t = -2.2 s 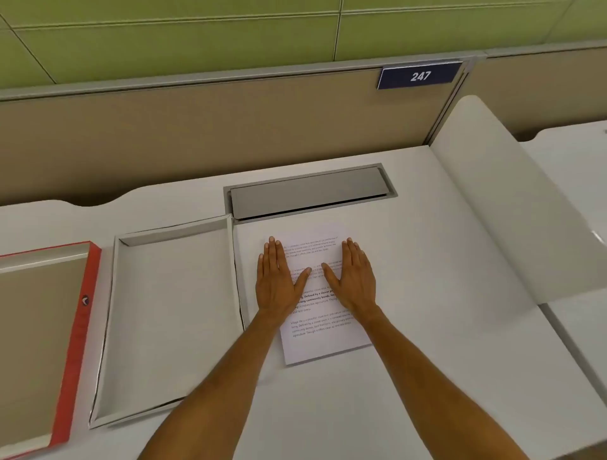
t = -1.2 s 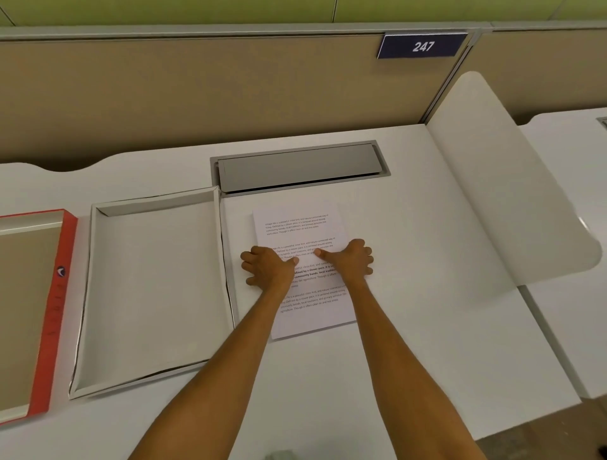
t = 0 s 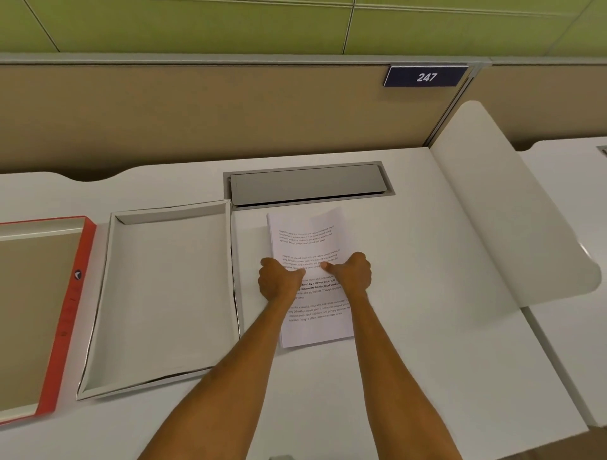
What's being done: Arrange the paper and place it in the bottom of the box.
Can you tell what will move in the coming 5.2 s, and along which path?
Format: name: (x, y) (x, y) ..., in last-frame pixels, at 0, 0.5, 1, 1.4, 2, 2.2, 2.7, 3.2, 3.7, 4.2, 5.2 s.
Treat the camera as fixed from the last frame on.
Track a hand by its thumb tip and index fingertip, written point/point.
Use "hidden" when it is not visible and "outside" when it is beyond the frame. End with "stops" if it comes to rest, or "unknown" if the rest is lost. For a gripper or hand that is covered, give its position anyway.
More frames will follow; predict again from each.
stack of printed paper: (312, 276) (324, 245) (327, 244) (326, 252) (316, 243) (307, 251) (248, 261) (183, 274) (161, 283) (165, 285) (165, 289)
left hand: (306, 269)/(279, 269) (313, 243)/(285, 243) (312, 251)/(286, 242) (305, 260)/(271, 239) (304, 242)/(279, 231) (296, 239)/(272, 236) (231, 251)/(210, 248) (169, 264)/(152, 261) (144, 276)/(132, 271) (150, 280)/(140, 274) (149, 287)/(133, 279)
right hand: (321, 263)/(344, 265) (336, 237)/(366, 233) (333, 248)/(371, 231) (336, 260)/(371, 235) (324, 243)/(358, 236) (320, 238)/(351, 237) (261, 245)/(292, 241) (201, 259)/(234, 254) (181, 275)/(212, 262) (188, 280)/(216, 263) (188, 287)/(216, 266)

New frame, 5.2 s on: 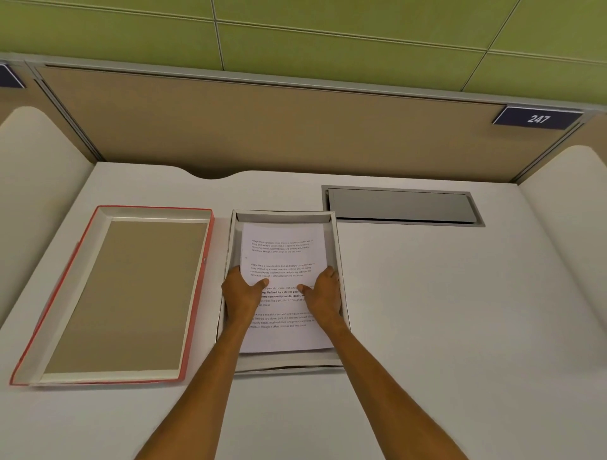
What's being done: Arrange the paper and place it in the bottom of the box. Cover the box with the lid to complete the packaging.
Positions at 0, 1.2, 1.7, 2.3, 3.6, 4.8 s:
stack of printed paper: (284, 285) (284, 286) (282, 283) (280, 279) (268, 281) (268, 281)
left hand: (268, 281)/(252, 272) (287, 296)/(278, 296) (293, 331)/(288, 319) (293, 326)/(286, 320) (82, 291)/(53, 281) (51, 277)/(8, 261)
right hand: (299, 287)/(322, 271) (296, 253)/(314, 236) (278, 236)/(282, 220) (277, 241)/(280, 227) (180, 291)/(206, 278) (41, 251)/(74, 264)

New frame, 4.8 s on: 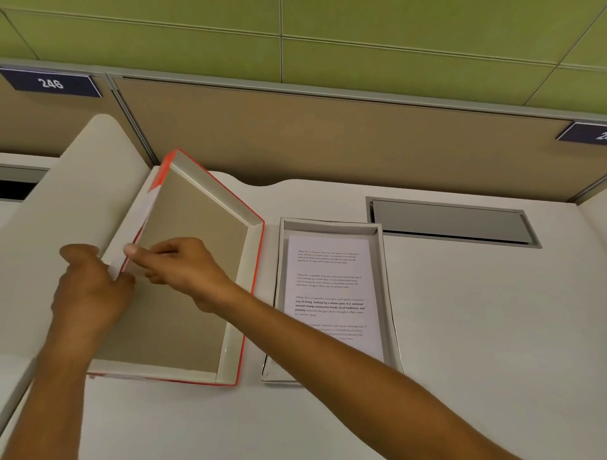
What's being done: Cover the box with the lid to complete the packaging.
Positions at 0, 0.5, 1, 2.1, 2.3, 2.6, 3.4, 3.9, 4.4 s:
red-edged box lid: (180, 289) (199, 284) (226, 273) (335, 298) (334, 299) stops
left hand: (126, 274)/(91, 256) (164, 276)/(149, 253) (205, 286)/(218, 296) (278, 276)/(272, 264) (278, 276)/(271, 262) (278, 277)/(271, 264) (299, 279)/(282, 254) (317, 288)/(296, 261) (314, 289)/(294, 264)
right hand: (130, 250)/(149, 264) (162, 251)/(176, 245) (236, 252)/(230, 243) (399, 280)/(389, 298) (398, 281)/(387, 299) (395, 281)/(382, 293) (370, 280)/(391, 256) (352, 292)/(373, 265) (352, 292)/(372, 265)

